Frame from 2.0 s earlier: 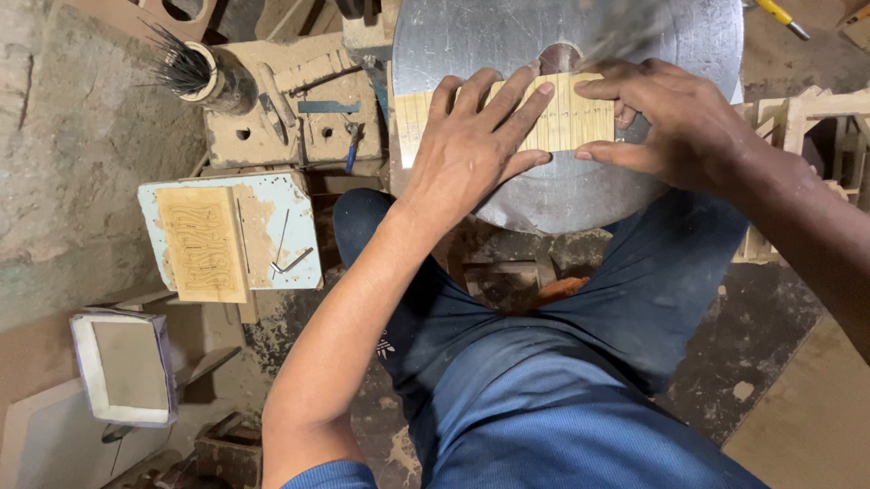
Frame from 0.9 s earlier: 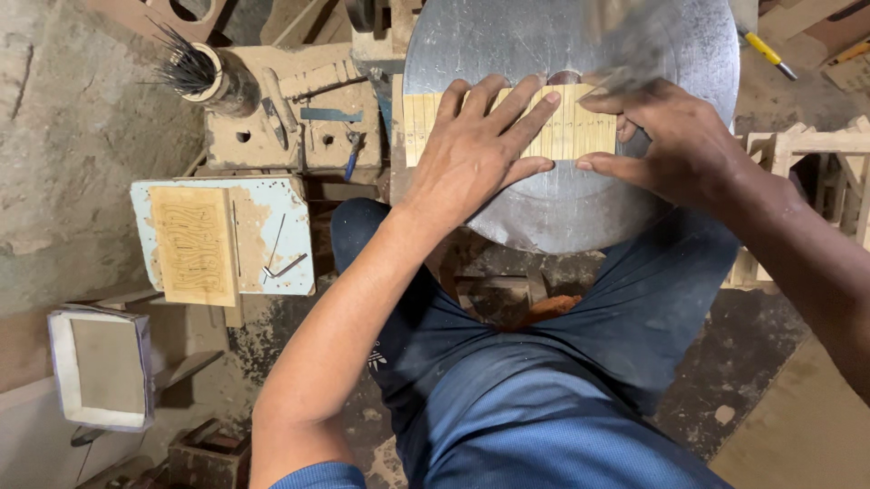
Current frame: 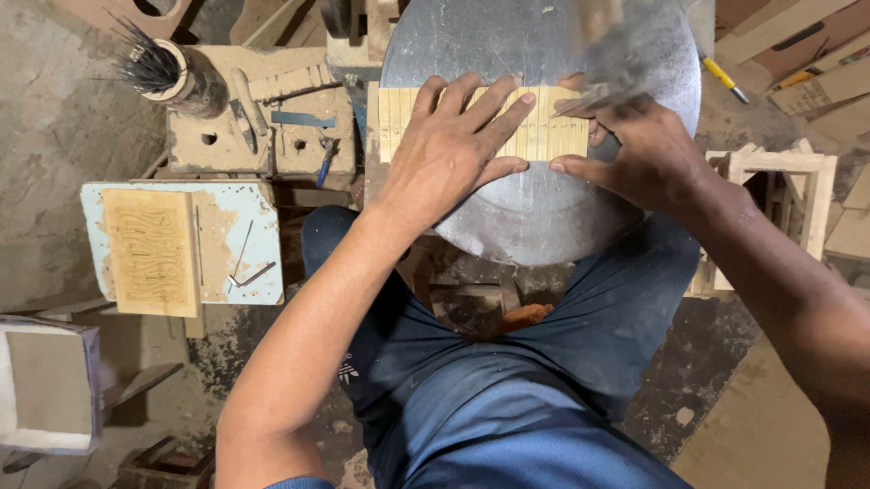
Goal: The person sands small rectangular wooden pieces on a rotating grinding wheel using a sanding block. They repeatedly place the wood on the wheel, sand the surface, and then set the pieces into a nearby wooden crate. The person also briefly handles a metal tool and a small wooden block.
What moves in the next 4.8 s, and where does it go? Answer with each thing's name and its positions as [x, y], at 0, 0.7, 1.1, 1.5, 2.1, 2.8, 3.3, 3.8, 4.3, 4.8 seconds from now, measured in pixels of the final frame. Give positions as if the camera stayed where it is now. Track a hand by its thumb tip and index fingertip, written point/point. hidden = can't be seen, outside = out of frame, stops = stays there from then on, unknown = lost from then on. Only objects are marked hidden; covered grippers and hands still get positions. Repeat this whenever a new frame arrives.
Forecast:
long pale wooden board with ruled lines: [464, 124] [463, 114] [463, 107] [465, 103] [465, 97] [462, 92] [473, 184] [474, 168] [469, 158] [472, 155]
small bunch of cut wooden slats: [568, 125] [570, 114] [569, 108] [568, 105] [563, 95] [554, 93] [584, 170] [572, 168] [570, 158] [572, 157]
left hand: [523, 168]/[528, 94] [524, 159]/[529, 84] [527, 153]/[530, 78] [526, 145]/[534, 76] [527, 138]/[534, 67] [525, 133]/[534, 62] [522, 224]/[517, 161] [517, 211]/[519, 135] [521, 199]/[520, 126] [522, 198]/[523, 123]
right hand: [557, 174]/[568, 108] [556, 162]/[567, 98] [560, 157]/[573, 106] [560, 148]/[571, 105] [573, 138]/[582, 109] [564, 126]/[573, 75] [580, 215]/[581, 157] [559, 218]/[559, 149] [552, 204]/[563, 136] [559, 200]/[563, 136]

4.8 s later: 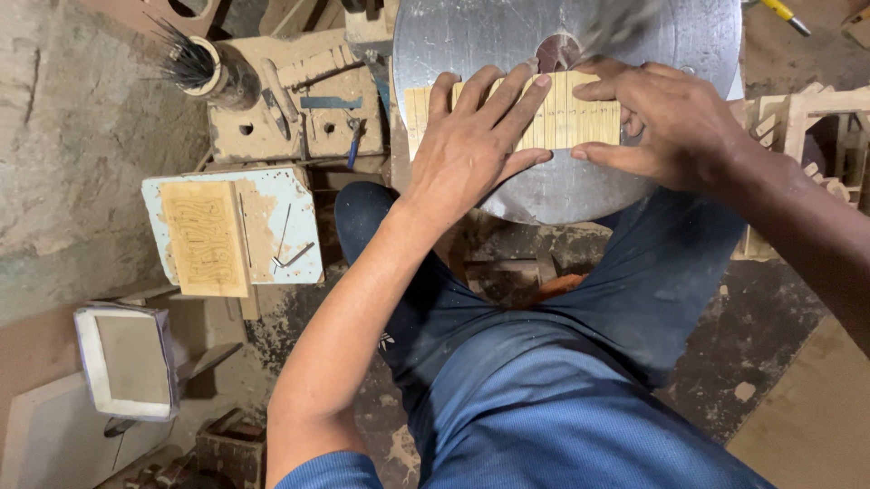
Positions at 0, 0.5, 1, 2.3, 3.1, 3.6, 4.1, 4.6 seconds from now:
long pale wooden board with ruled lines: [491, 117] [490, 116] [491, 116] [489, 98] [488, 87] [489, 80] [489, 77] [489, 69]
small bunch of cut wooden slats: [598, 110] [599, 110] [599, 108] [600, 88] [600, 78] [603, 69] [597, 70] [597, 61]
left hand: [545, 157]/[541, 76] [546, 156]/[542, 75] [547, 156]/[541, 73] [549, 139]/[542, 55] [548, 130]/[543, 44] [548, 123]/[541, 37] [549, 117]/[542, 29] [551, 108]/[541, 21]
right hand: [586, 157]/[588, 89] [587, 157]/[587, 93] [587, 156]/[586, 90] [585, 137]/[586, 68] [589, 130]/[593, 65] [585, 122]/[590, 58] [581, 114]/[585, 56] [587, 103]/[592, 53]

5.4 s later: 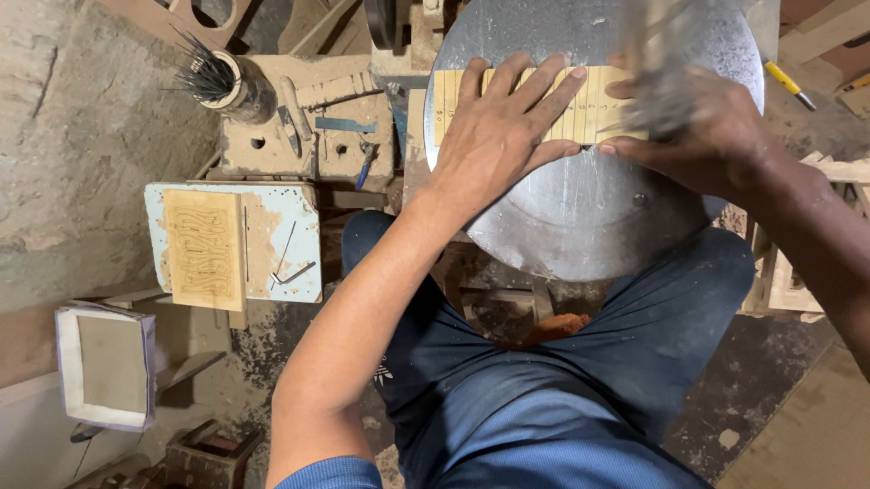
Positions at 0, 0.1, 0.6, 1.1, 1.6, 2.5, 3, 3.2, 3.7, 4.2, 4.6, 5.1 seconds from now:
long pale wooden board with ruled lines: [517, 107] [517, 104] [515, 102] [514, 98] [515, 206] [522, 196] [513, 183] [511, 185] [520, 192] [523, 176] [520, 174] [520, 169]
small bunch of cut wooden slats: [621, 106] [621, 103] [618, 99] [613, 92] [632, 195] [626, 193] [625, 187] [620, 187] [623, 189] [624, 171] stops
left hand: [574, 152]/[577, 68] [573, 150]/[575, 67] [575, 147]/[576, 64] [571, 141]/[573, 61] [566, 249]/[549, 194] [557, 240]/[560, 168] [488, 171]/[484, 124] [523, 196]/[467, 101] [552, 237]/[567, 177] [552, 217]/[562, 158] [547, 215]/[558, 155] [562, 211]/[572, 149]
right hand: [616, 138]/[631, 127] [611, 144]/[630, 142] [614, 141]/[627, 94] [610, 145]/[621, 101] [624, 235]/[626, 177] [600, 241]/[611, 171] [605, 232]/[612, 165] [604, 234]/[608, 171] [603, 235]/[610, 171] [601, 219]/[613, 152] [598, 216]/[610, 148] [599, 213]/[619, 138]

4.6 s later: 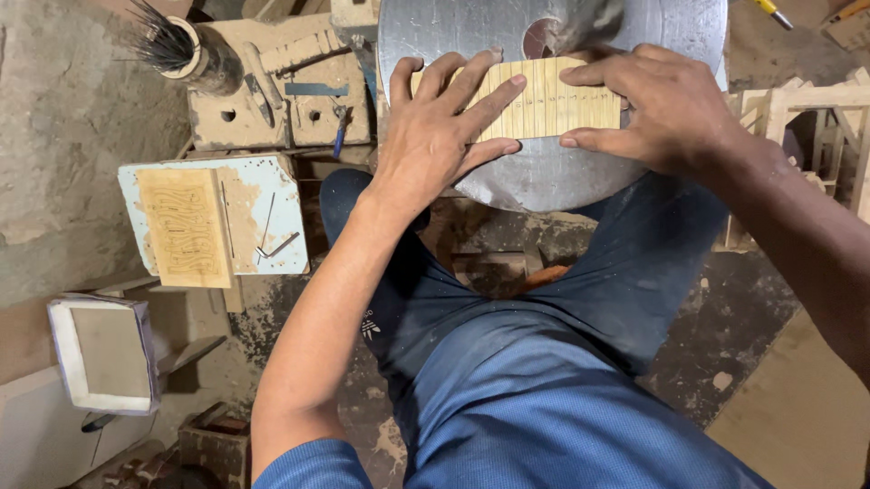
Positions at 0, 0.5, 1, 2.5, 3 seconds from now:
long pale wooden board with ruled lines: [483, 105] [483, 101] [487, 118] [507, 126] [486, 129]
small bunch of cut wooden slats: [590, 95] [593, 92] [593, 110] [613, 127] [598, 110]
left hand: [514, 148]/[519, 79] [530, 143]/[534, 73] [520, 161]/[526, 87] [524, 167]/[524, 97] [508, 175]/[507, 111]
right hand: [569, 148]/[579, 76] [570, 144]/[586, 63] [569, 159]/[583, 80] [568, 195]/[653, 98] [569, 146]/[626, 76]

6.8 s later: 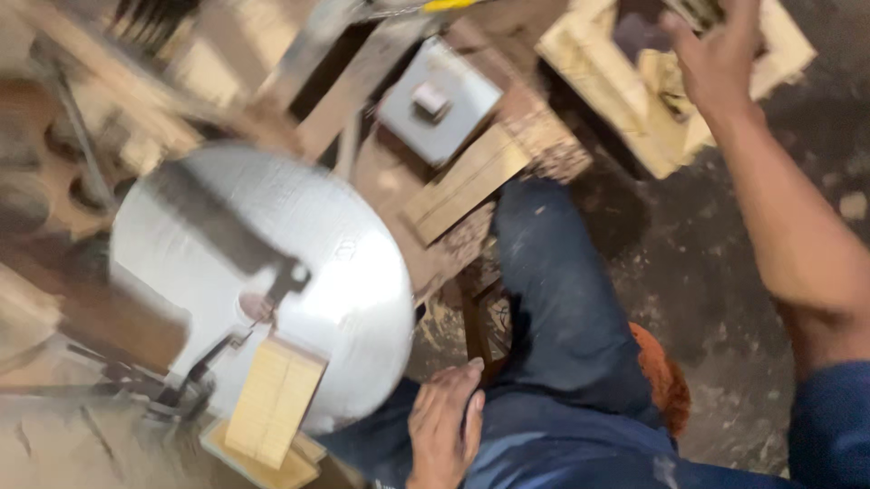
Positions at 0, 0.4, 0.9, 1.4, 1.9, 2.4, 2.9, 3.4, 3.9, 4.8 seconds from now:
long pale wooden board with ruled lines: [275, 402] [289, 391] [310, 358] [296, 344] [292, 347] [293, 344] [291, 342] [289, 345] [293, 337] [280, 333]
left hand: [470, 392]/[468, 373] [330, 409]/[252, 408] [348, 379]/[285, 358] [341, 358]/[273, 337] [339, 358]/[269, 337] [338, 358]/[268, 337] [334, 359]/[265, 336] [334, 354]/[263, 334] [333, 356]/[267, 334] [322, 355]/[256, 329]

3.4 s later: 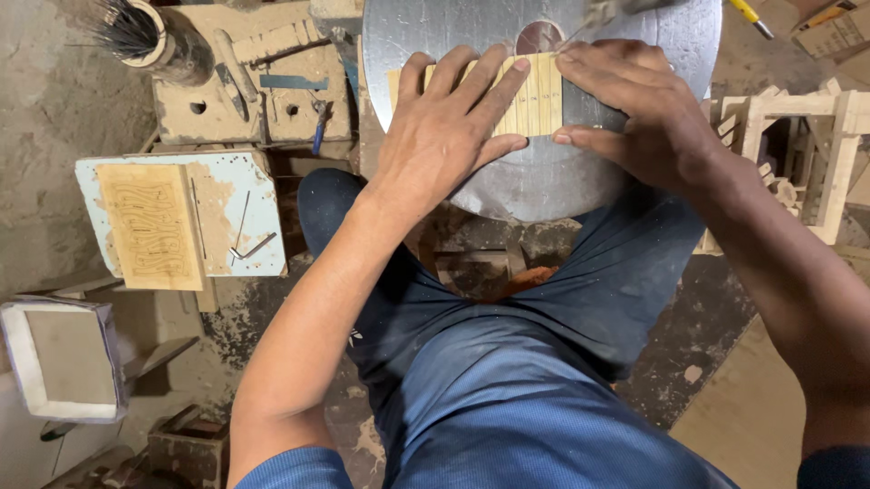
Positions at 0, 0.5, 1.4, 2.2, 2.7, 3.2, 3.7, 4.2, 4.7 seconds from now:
long pale wooden board with ruled lines: [476, 103] [476, 102] [475, 86] [474, 76] [475, 67] [473, 59] [474, 50] [474, 42] [474, 33]
left hand: [522, 143]/[520, 60] [520, 145]/[521, 65] [518, 134]/[524, 49] [519, 122]/[523, 36] [519, 115]/[523, 28] [521, 106]/[532, 28] [521, 101]/[533, 22] [521, 93]/[535, 18] [521, 86]/[535, 12]
right hand: [562, 145]/[560, 65] [565, 145]/[565, 64] [560, 137]/[565, 61] [563, 127]/[568, 51] [564, 119]/[568, 46] [560, 107]/[566, 38] [561, 103]/[573, 48] [561, 93]/[570, 37] [565, 86]/[577, 20]

